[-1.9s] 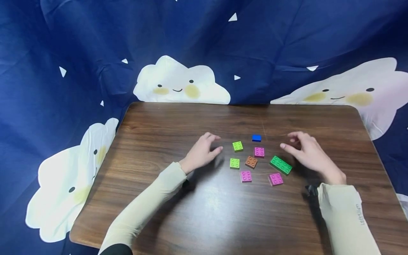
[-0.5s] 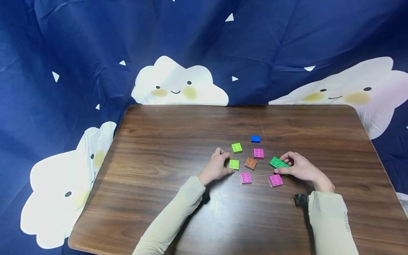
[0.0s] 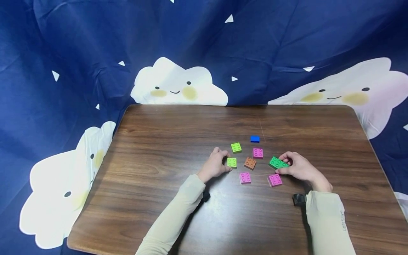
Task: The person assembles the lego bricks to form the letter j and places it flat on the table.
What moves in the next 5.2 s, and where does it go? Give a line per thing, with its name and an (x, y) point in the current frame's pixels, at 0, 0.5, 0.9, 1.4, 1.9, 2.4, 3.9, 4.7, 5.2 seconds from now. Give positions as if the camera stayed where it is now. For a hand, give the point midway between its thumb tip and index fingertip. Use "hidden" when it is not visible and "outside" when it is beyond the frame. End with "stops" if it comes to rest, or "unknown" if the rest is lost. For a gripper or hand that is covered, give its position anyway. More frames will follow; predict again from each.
lime green square brick: (232, 162) (231, 163) (228, 161) (220, 156) (206, 149) (205, 151) (212, 158) stops
long green brick: (279, 164) (281, 162) (285, 155) (258, 150) (225, 156) (221, 162) stops
left hand: (235, 165) (235, 165) (232, 164) (225, 158) (211, 151) (211, 152) (221, 158) stops
right hand: (281, 165) (282, 162) (288, 155) (262, 150) (229, 156) (224, 161) (225, 160) (225, 159) (240, 152)

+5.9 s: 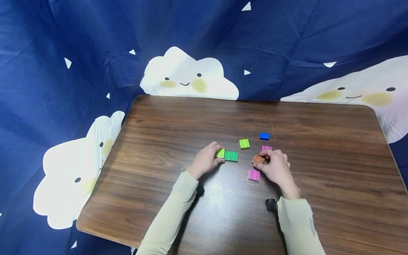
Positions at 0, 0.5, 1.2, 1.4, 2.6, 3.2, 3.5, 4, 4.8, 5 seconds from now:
brown square brick: (258, 160) (258, 161) (249, 153) (246, 154) (239, 155) stops
right hand: (262, 160) (262, 161) (253, 153) (249, 154) (241, 155) (241, 155) (240, 156) (242, 154) (253, 160) (252, 166)

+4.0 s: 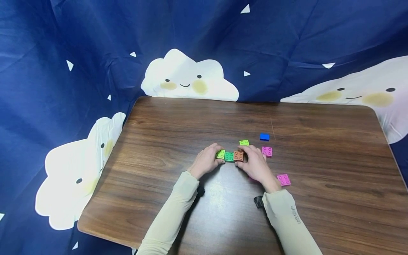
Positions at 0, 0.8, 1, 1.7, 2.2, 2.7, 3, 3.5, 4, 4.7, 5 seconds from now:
pink square brick: (254, 176) (254, 176) (254, 176) (254, 175) (254, 175) (254, 169) (253, 165) (250, 157) (242, 155) (239, 155) (239, 155)
right hand: (242, 155) (253, 160) (252, 167) (256, 178) (257, 178) (257, 171) (256, 166) (251, 158) (244, 155) (240, 155) (240, 155)

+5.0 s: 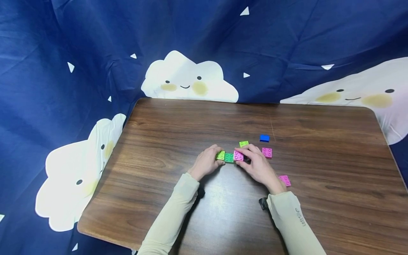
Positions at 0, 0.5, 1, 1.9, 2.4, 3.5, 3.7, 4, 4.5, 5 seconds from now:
right hand: (240, 156) (240, 155) (240, 155) (241, 155) (241, 155) (241, 155) (249, 153) (271, 152) (285, 170) (284, 182)

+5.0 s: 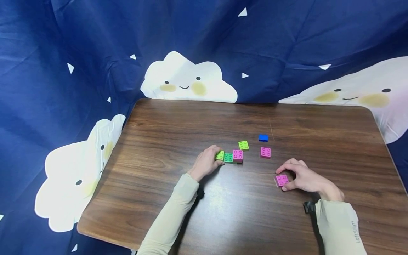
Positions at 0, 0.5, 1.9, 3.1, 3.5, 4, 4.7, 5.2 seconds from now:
pink square brick: (282, 180) (282, 178) (280, 168) (251, 156) (243, 155) (238, 154) stops
right hand: (283, 181) (283, 181) (280, 169) (254, 156) (246, 155) (241, 155) stops

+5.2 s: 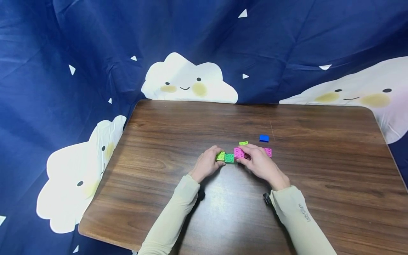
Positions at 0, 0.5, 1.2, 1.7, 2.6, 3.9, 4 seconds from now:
right hand: (242, 153) (241, 153) (241, 154) (240, 155) (241, 156) (270, 154) (270, 155)

